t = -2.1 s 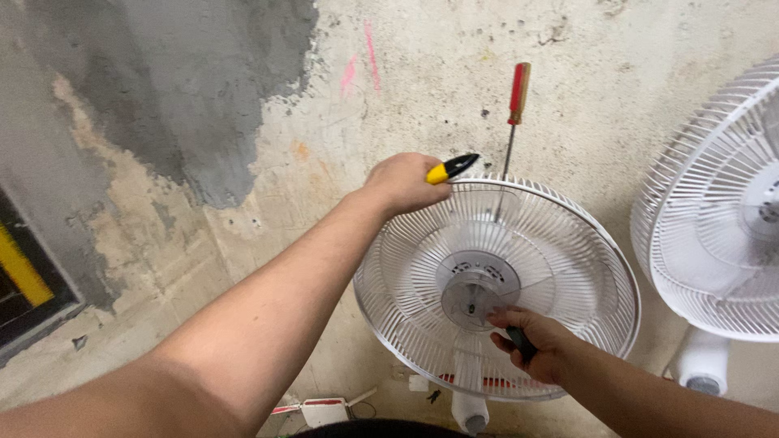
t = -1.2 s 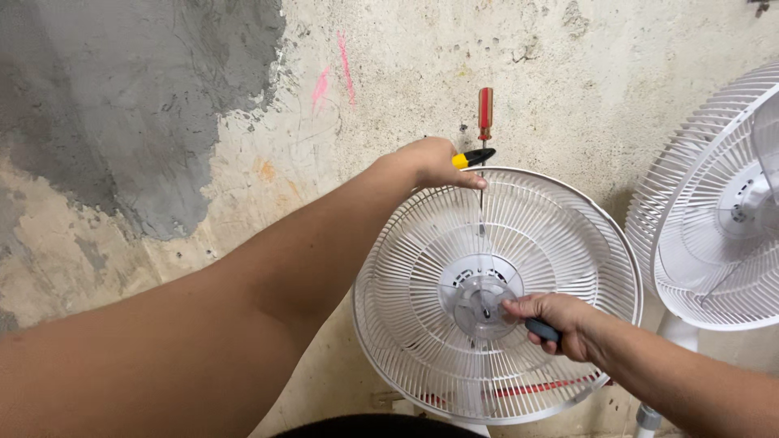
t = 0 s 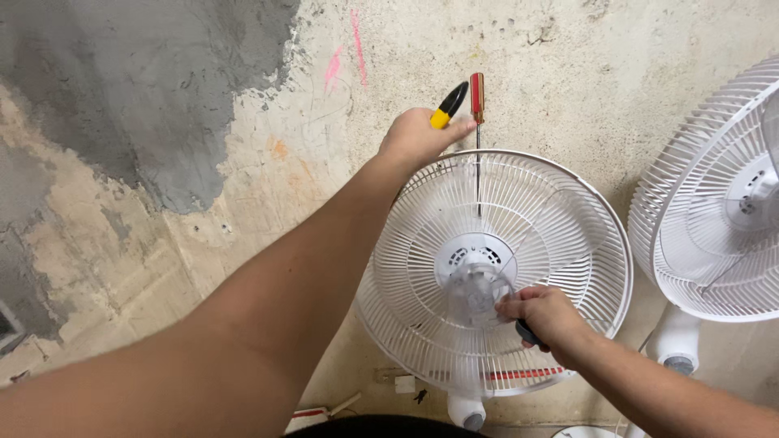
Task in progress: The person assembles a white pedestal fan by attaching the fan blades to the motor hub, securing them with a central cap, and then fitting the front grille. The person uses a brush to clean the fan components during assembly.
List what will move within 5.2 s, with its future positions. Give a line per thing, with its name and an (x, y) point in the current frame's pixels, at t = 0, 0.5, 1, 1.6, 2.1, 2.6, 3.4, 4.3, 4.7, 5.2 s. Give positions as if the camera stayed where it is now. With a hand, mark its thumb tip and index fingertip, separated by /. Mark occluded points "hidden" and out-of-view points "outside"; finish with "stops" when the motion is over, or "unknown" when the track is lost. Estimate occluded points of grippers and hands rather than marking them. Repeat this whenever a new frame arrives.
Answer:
yellow and black paintbrush: (439, 119) (356, 222) (389, 264) (435, 274) (440, 306) (443, 318) (444, 325) (436, 318) (430, 319) (419, 322)
clear plastic fan blades: (478, 293) (492, 259) (493, 239) (516, 243) (488, 267) (480, 278) (478, 281) (479, 277) (480, 276) (475, 286)
dark grey blade cap: (527, 331) (553, 291) (546, 255) (548, 261) (667, 289) (643, 298) hidden (529, 304) (541, 285) (507, 328)
left hand: (473, 129)/(446, 149) (412, 208)/(404, 222) (460, 234)/(437, 263) (498, 242)/(479, 239) (483, 270)/(420, 252) (474, 283)/(430, 267) (471, 294)/(429, 276) (473, 286)/(431, 274) (474, 289)/(447, 290) (465, 295)/(440, 287)
right hand: (499, 308)/(503, 318) (523, 265)/(515, 263) (516, 232)/(499, 220) (507, 222)/(485, 197) (662, 227)/(613, 249) (608, 270)/(618, 273) (529, 290)/(534, 254) (501, 291)/(508, 261) (535, 242)/(542, 256) (512, 310)/(504, 315)

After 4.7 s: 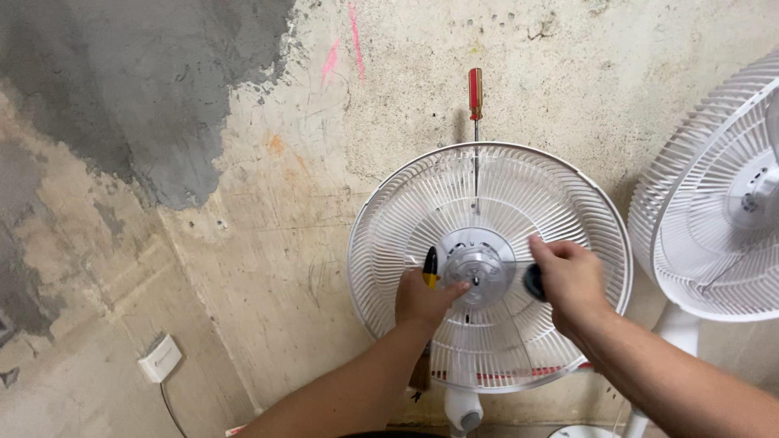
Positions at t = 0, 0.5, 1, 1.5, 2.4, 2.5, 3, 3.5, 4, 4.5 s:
yellow and black paintbrush: (425, 316) (414, 319) (410, 317) stops
dark grey blade cap: (534, 282) (501, 326) (475, 314) (465, 295) stops
left hand: (468, 287)/(442, 287) (460, 293)/(435, 285) (452, 294)/(430, 287) (448, 292)/(432, 287) (441, 293)/(429, 293) (441, 293)/(428, 292) (444, 294)/(428, 291) (442, 293)/(428, 291) (450, 303)/(430, 294) (450, 297)/(428, 288)
right hand: (529, 240)/(535, 254) (506, 308)/(498, 314) (451, 307)/(488, 309) (447, 307)/(480, 286) (454, 278)/(483, 295) (454, 282)/(480, 291) (447, 284)/(484, 297) (446, 303)/(478, 290) (473, 271)/(481, 323) (454, 306)/(480, 282)

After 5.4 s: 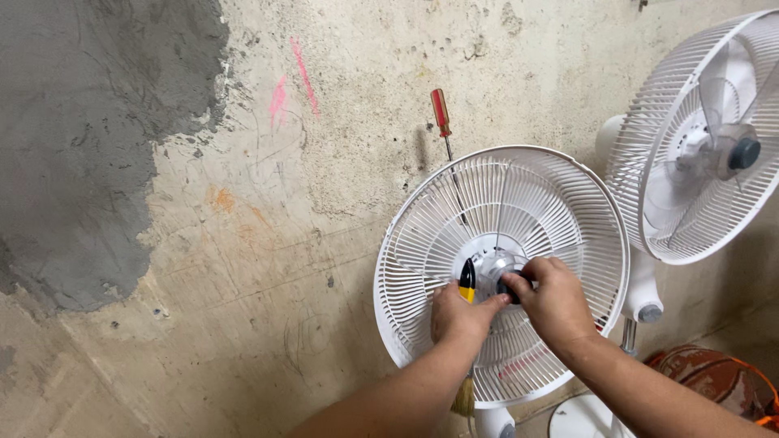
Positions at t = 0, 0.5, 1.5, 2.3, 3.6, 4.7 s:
yellow and black paintbrush: (465, 337) (465, 331) (465, 341) (475, 338) (453, 329) (460, 177)
dark grey blade cap: (512, 286) (514, 284) (508, 297) (503, 278) (544, 295) (523, 283)
left hand: (507, 300)/(459, 290) (508, 301)/(459, 281) (489, 306)/(460, 289) (498, 300)/(465, 285) (456, 279)/(452, 281) (473, 184)/(460, 171)
right hand: (504, 278)/(525, 276) (526, 263)/(530, 282) (513, 272)/(525, 285) (504, 283)/(524, 271) (565, 289)/(528, 277) (526, 304)/(517, 263)

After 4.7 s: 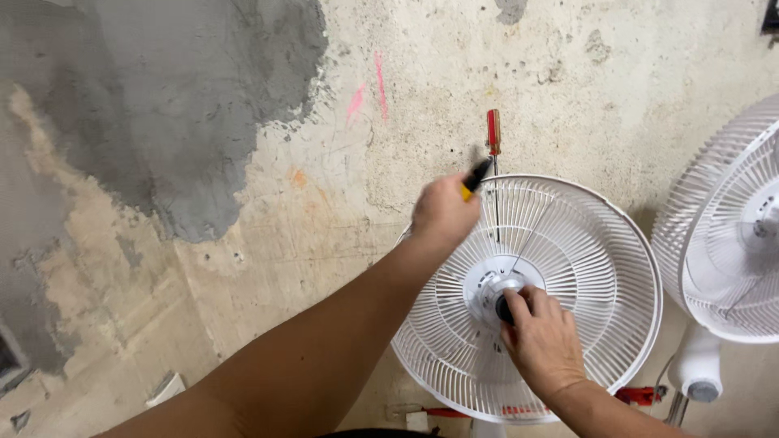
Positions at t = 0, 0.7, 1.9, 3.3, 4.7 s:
yellow and black paintbrush: (465, 192) (500, 267) (495, 278) (485, 282) (495, 241)
clear plastic fan blades: (502, 294) (496, 301) (486, 303) stops
dark grey blade cap: (508, 308) (498, 310) (490, 316) (505, 321) (545, 335)
left hand: (474, 202)/(469, 187) (484, 278)/(481, 280) (490, 309)/(480, 289) (482, 325)/(471, 293) (477, 259)/(478, 264)
right hand: (505, 328)/(508, 288) (488, 322)/(511, 302) (476, 327)/(501, 305) (521, 309)/(506, 364) (560, 330)/(550, 332)

